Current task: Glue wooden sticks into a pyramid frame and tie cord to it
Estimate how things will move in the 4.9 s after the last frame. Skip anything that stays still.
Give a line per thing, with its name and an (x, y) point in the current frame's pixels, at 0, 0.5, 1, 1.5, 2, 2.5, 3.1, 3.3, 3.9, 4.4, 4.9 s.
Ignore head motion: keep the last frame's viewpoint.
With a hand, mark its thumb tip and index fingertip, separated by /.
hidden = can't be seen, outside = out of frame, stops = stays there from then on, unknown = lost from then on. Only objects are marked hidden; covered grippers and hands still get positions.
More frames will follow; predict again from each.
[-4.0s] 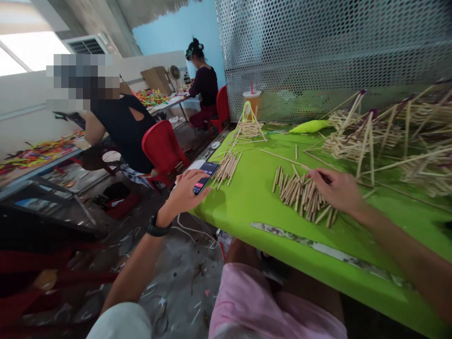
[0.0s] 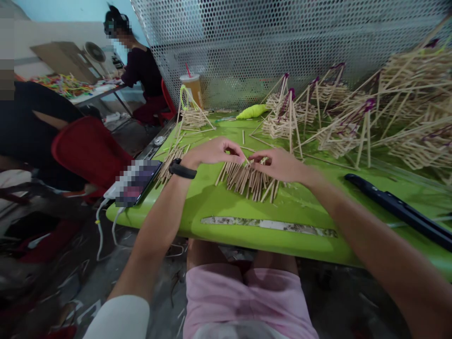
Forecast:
pile of short wooden sticks: (249, 180) (249, 180) (249, 180) (251, 173) (240, 172) (232, 174) (225, 166) (226, 166) (225, 167) (226, 172) (226, 171)
short piece of yellow cord: hidden hidden (279, 158) (280, 158) (283, 157) (280, 162) (302, 175) (310, 180) (336, 195) stops
left hand: (244, 162)/(243, 163) (243, 156)/(243, 160) (243, 154)/(239, 144) (284, 192)/(285, 170) (259, 176)/(254, 163) (257, 166)/(256, 153) (249, 172)/(249, 175) (246, 173)/(242, 176) (264, 184)/(260, 167) (224, 168)/(228, 163) (215, 162)/(210, 168)
right hand: (248, 165)/(245, 164) (257, 163)/(262, 167) (279, 183)/(284, 182) (283, 170)/(291, 172) (275, 179)/(295, 181) (283, 182)/(297, 182) (303, 144)/(320, 152) (314, 131)/(323, 141) (321, 110)/(322, 125) (290, 149)/(294, 159) (284, 133)/(284, 154)

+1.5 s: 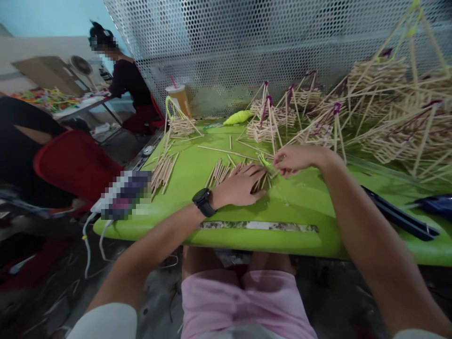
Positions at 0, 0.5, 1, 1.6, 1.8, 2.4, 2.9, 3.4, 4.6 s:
pile of short wooden sticks: (237, 177) (227, 176) (219, 179) (213, 172) (213, 172) (213, 173) (214, 177) stops
short piece of yellow cord: (265, 160) (267, 160) (265, 164) (286, 175) (293, 179) (317, 192) stops
left hand: (268, 193)/(270, 172) (245, 179)/(242, 166) (242, 169)/(242, 157) (236, 176)/(237, 179) (233, 177)/(231, 181) (250, 187)/(247, 171) (211, 174)/(216, 168) (203, 168)/(199, 175) (151, 175)/(136, 173)
right hand: (267, 172)/(275, 173) (260, 181)/(278, 182) (267, 183)/(281, 182) (282, 146)/(298, 153) (290, 134)/(299, 142) (293, 116)/(296, 129) (272, 152)/(276, 161) (263, 138)/(266, 157) (234, 174)/(225, 169)

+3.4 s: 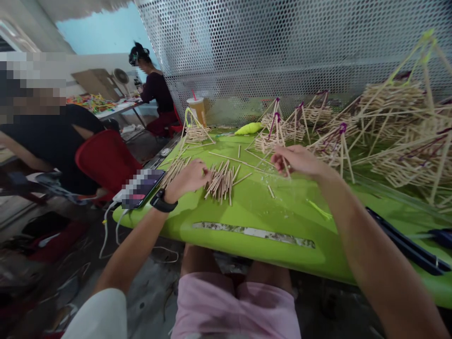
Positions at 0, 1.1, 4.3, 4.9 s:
left hand: (211, 173)/(207, 178) (166, 174)/(153, 171) (236, 162)/(223, 165) (239, 160)/(238, 169)
right hand: (269, 150)/(270, 168) (239, 181)/(231, 176) (248, 183)/(244, 183) (243, 184)/(240, 182)

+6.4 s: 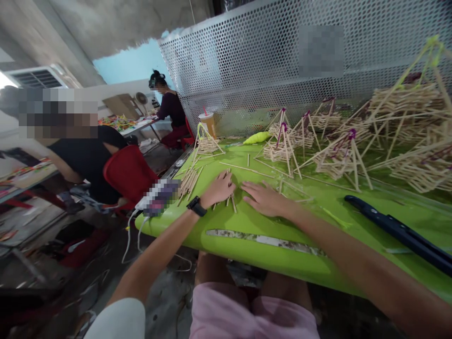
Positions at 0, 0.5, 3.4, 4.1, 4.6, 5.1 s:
pile of short wooden sticks: (220, 196) (203, 186) (209, 181) stops
small stick pyramid with yellow cord: (206, 141) (206, 141) (206, 141) (206, 141) (208, 140) (222, 130)
left hand: (234, 183)/(233, 175) (222, 178)/(221, 171) (254, 190)/(259, 193) (247, 173)/(249, 174) (204, 131)/(201, 136) (218, 115)/(216, 123)
right hand: (242, 198)/(237, 188) (230, 212)/(228, 196) (300, 193)/(303, 195) (299, 190)/(305, 188) (293, 194)/(297, 193) (290, 190)/(291, 192)

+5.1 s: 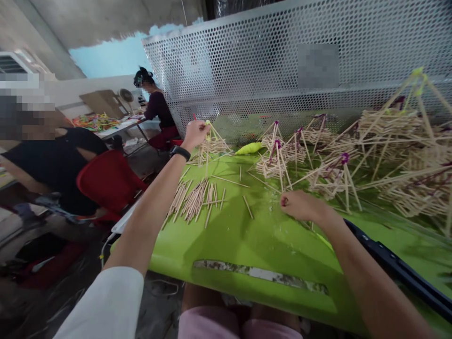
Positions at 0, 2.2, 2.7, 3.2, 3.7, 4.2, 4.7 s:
small stick pyramid with yellow cord: (213, 141) (226, 145) stops
handful of wooden sticks: hidden hidden hidden hidden (250, 173) (256, 185) (243, 185)
right hand: (283, 209)/(284, 212) (268, 204)/(267, 208) (268, 205)/(267, 209) (268, 204)/(266, 207) (260, 186)/(263, 169) (258, 187)/(263, 191) (269, 179)/(266, 183)

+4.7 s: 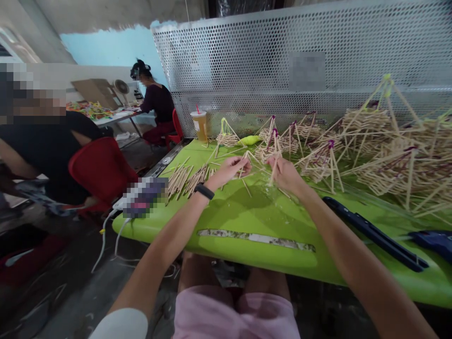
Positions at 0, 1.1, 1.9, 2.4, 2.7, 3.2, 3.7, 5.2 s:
handful of wooden sticks: (244, 167) (259, 178) (258, 177) (254, 176) (251, 179) (251, 180) (249, 175) (252, 172)
left hand: (250, 160)/(250, 166) (267, 186)/(267, 179) (268, 169)/(262, 176) (263, 167)/(263, 173) (260, 167)/(262, 173) (257, 170)/(259, 175) (255, 171)/(258, 171) (245, 172)/(260, 165)
right hand: (267, 162)/(263, 167) (263, 183)/(262, 180) (261, 175)/(269, 180) (277, 183)/(283, 186) (284, 196)/(292, 196) (268, 191)/(268, 194) (259, 188)/(257, 194) (264, 166)/(261, 169)

